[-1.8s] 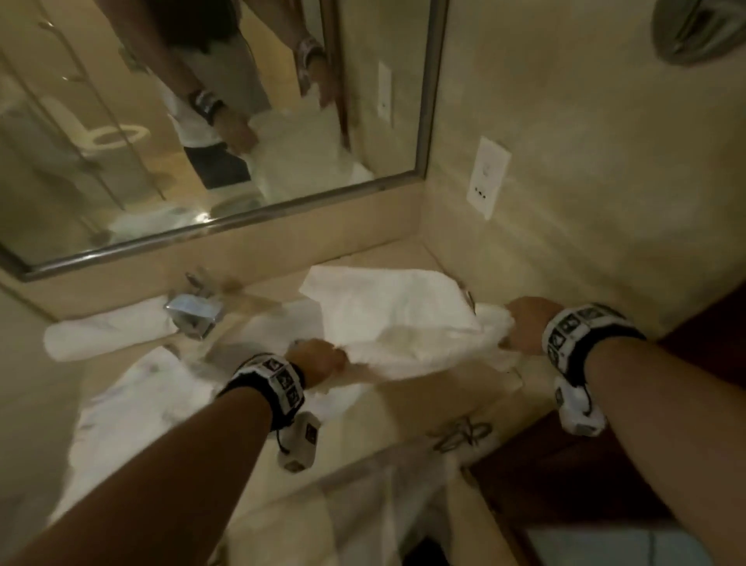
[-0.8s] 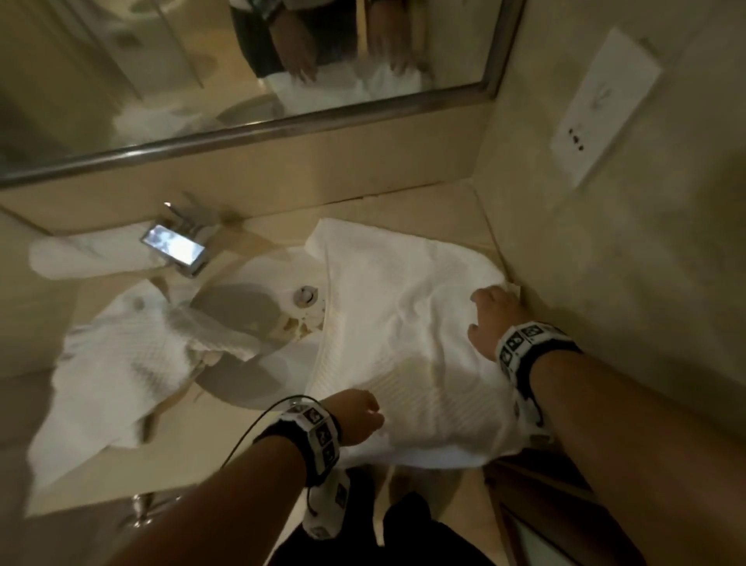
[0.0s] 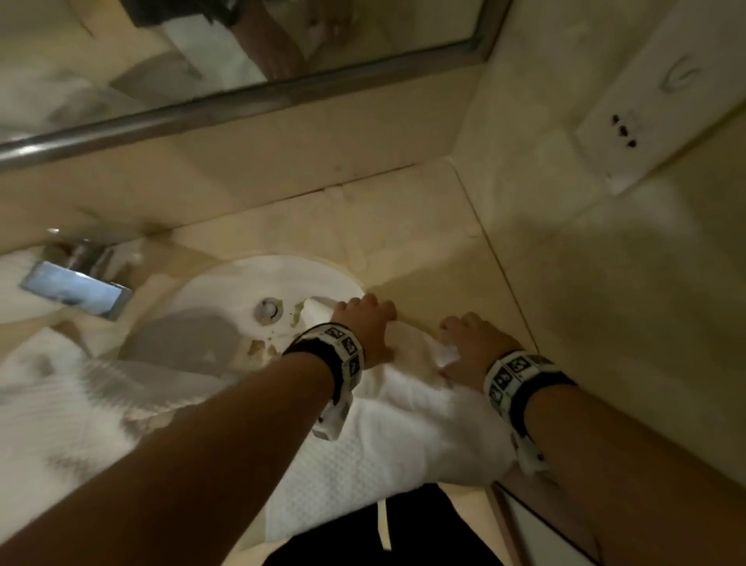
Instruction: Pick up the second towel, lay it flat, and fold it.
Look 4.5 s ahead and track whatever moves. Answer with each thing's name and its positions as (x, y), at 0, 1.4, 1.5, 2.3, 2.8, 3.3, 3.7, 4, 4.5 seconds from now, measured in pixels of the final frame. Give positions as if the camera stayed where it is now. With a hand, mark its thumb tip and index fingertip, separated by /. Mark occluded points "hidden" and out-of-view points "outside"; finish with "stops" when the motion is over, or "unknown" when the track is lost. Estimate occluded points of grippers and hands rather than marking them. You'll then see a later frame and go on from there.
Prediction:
white textured towel: (390, 414) (412, 359) (410, 357) (398, 322) (397, 329) (394, 320) (386, 317) (403, 303) (412, 330)
left hand: (396, 353)/(392, 314) (342, 298)/(328, 281) (346, 305)/(343, 294) (283, 267)/(239, 267) (283, 320)/(279, 330) (282, 272)/(274, 273) (246, 252)/(244, 268) (293, 150)/(307, 148) (339, 330)/(335, 332)
right hand: (439, 372)/(442, 332) (449, 262)/(455, 239) (448, 244)/(450, 233) (431, 230)/(431, 213) (420, 255)/(436, 225) (417, 250)/(439, 219) (418, 242)/(440, 211) (418, 232)/(430, 213) (406, 288)/(434, 282)

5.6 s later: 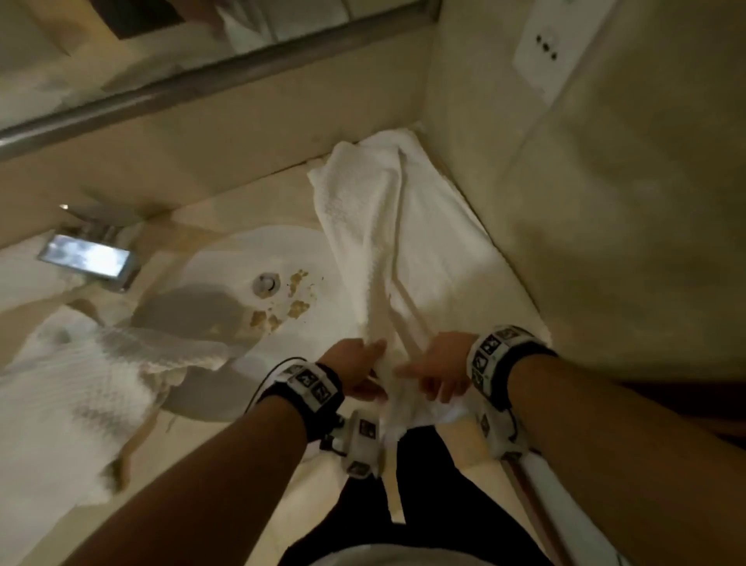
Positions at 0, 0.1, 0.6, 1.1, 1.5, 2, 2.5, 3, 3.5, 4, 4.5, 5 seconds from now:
white textured towel: (414, 274) (416, 281) (442, 307) (437, 275) (431, 271) (430, 286) (415, 298) (402, 300) (411, 286) (402, 301) (400, 300) (402, 310)
left hand: (386, 340)/(384, 364) (393, 332)/(396, 352) (382, 202)/(399, 215) (426, 436)/(423, 385) (404, 373)/(399, 372) (350, 400)/(354, 395) (318, 409)/(323, 394) (307, 384)/(312, 370) (421, 406)/(406, 400) (406, 416)/(412, 424) (390, 435)/(400, 410) (411, 464)/(417, 409)
right hand: (392, 374)/(424, 395) (393, 416)/(408, 410) (502, 291)/(503, 285) (514, 376)/(533, 365) (511, 353)/(524, 355) (454, 406)/(463, 411) (416, 417)/(419, 422) (402, 413)/(410, 416) (425, 384)/(417, 387) (429, 397)/(442, 383) (432, 393)/(430, 380) (432, 399)/(439, 386)

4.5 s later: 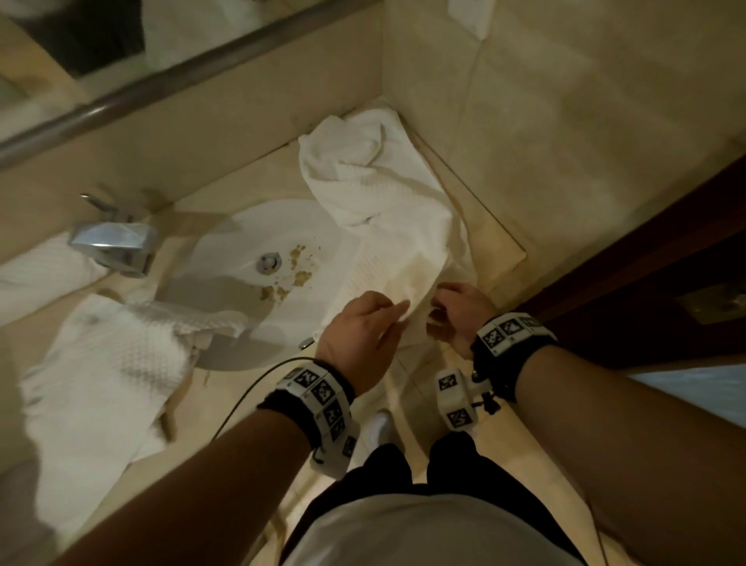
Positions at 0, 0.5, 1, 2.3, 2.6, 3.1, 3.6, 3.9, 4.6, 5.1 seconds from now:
white textured towel: (390, 216) (393, 226) (398, 228) (407, 248) (404, 231) (400, 231) (387, 221) (388, 223) (396, 232) (405, 237)
left hand: (402, 319)/(406, 304) (423, 347)/(421, 306) (425, 320)/(422, 329) (412, 399)/(399, 400) (395, 318)/(382, 317) (400, 348)/(389, 337) (399, 303)/(393, 305) (401, 298)/(403, 283) (370, 222)/(367, 203) (356, 232)/(352, 246)
right hand: (431, 296)/(428, 290) (433, 299)/(436, 291) (430, 295)/(429, 329) (514, 352)/(530, 362) (483, 292)/(487, 298) (492, 260)/(493, 264) (410, 243)/(419, 250) (443, 205)/(449, 209) (418, 212)/(433, 215) (389, 169)/(409, 172)

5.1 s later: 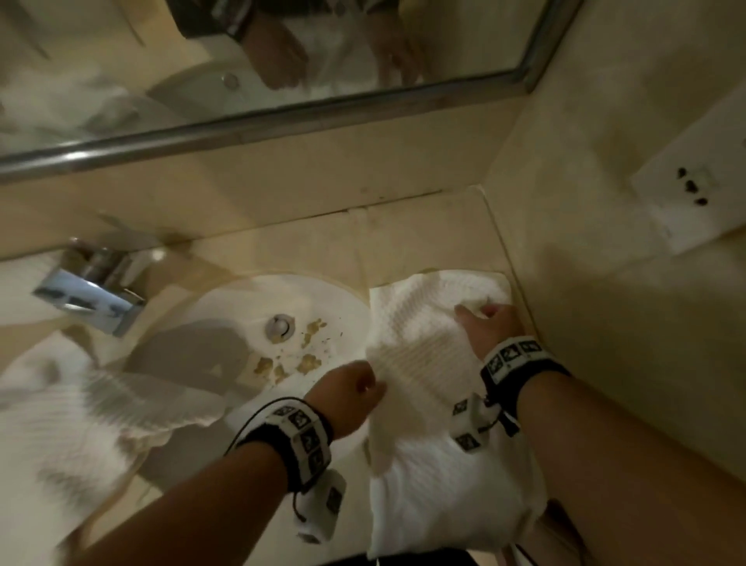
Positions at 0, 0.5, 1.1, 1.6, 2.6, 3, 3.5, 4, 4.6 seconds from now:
white textured towel: (443, 408) (426, 414) (422, 407) (420, 402) (418, 409) (423, 405) (426, 406) (421, 411) (412, 401)
left hand: (384, 379)/(373, 392) (369, 343)/(352, 323) (362, 336)/(353, 335) (330, 314)/(341, 295) (342, 321)/(330, 319) (350, 321)/(339, 308) (338, 295)/(322, 294) (328, 310)/(332, 307) (331, 299)/(327, 310)
right hand: (455, 305)/(480, 307) (403, 337)/(429, 317) (444, 293)/(453, 313) (443, 296)/(450, 302) (456, 292)/(457, 304) (472, 287)/(475, 291) (476, 281)/(479, 291) (462, 305)/(471, 287) (445, 300)/(457, 286)

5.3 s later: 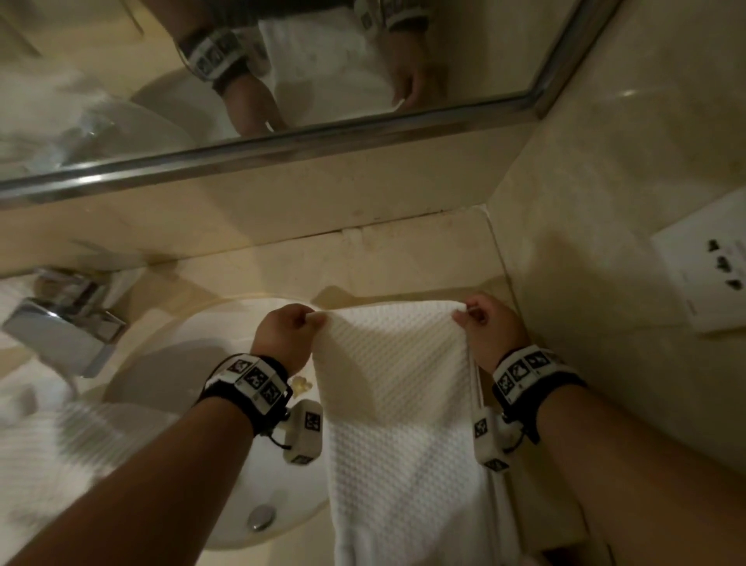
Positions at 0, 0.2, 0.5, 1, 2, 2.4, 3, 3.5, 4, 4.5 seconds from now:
white textured towel: (404, 434) (405, 430) (415, 397) (411, 408) (430, 402) (432, 386) (418, 374) (425, 394) (422, 400) (424, 401)
left hand: (322, 310)/(320, 326) (322, 305)/(322, 319) (309, 231)/(313, 237) (344, 387)/(339, 407) (373, 405)/(370, 413) (386, 403)/(366, 412) (355, 342)/(350, 357) (365, 357)/(349, 377) (374, 425)/(362, 440) (369, 431)/(366, 442)
right hand: (454, 310)/(461, 310) (453, 309)/(462, 312) (462, 222)/(465, 220) (463, 385)/(483, 393) (508, 371)/(511, 371) (501, 357)/(520, 353) (479, 308)/(484, 314) (490, 331)/(499, 335) (482, 402)/(499, 393) (490, 414)/(506, 413)

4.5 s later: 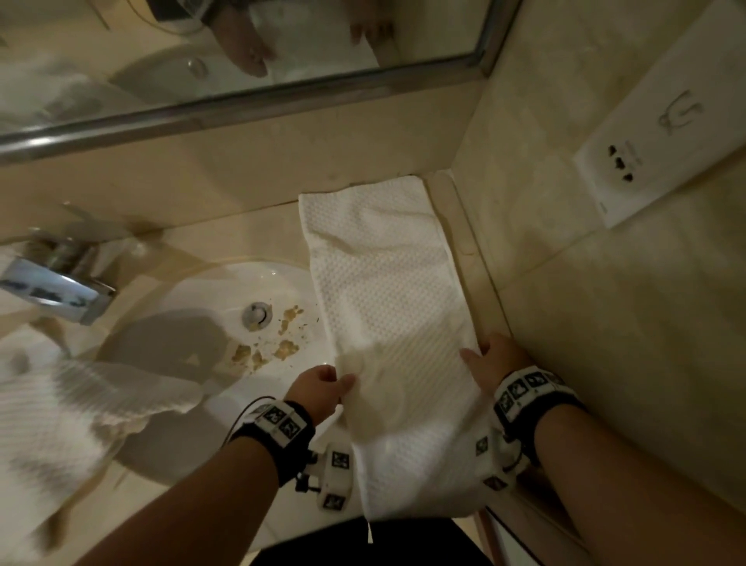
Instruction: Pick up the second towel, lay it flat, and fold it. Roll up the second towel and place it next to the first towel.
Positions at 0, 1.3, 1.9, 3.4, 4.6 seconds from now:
white textured towel: (402, 344) (400, 337) (403, 336) (404, 361) (402, 354)
left hand: (353, 372)/(350, 384) (352, 381)/(338, 380) (361, 386)/(346, 398) (341, 555)/(359, 516) (352, 512)/(349, 497)
right hand: (461, 350)/(477, 351) (472, 348)/(478, 350) (482, 373)/(494, 388) (492, 472)/(503, 463) (484, 503)/(477, 489)

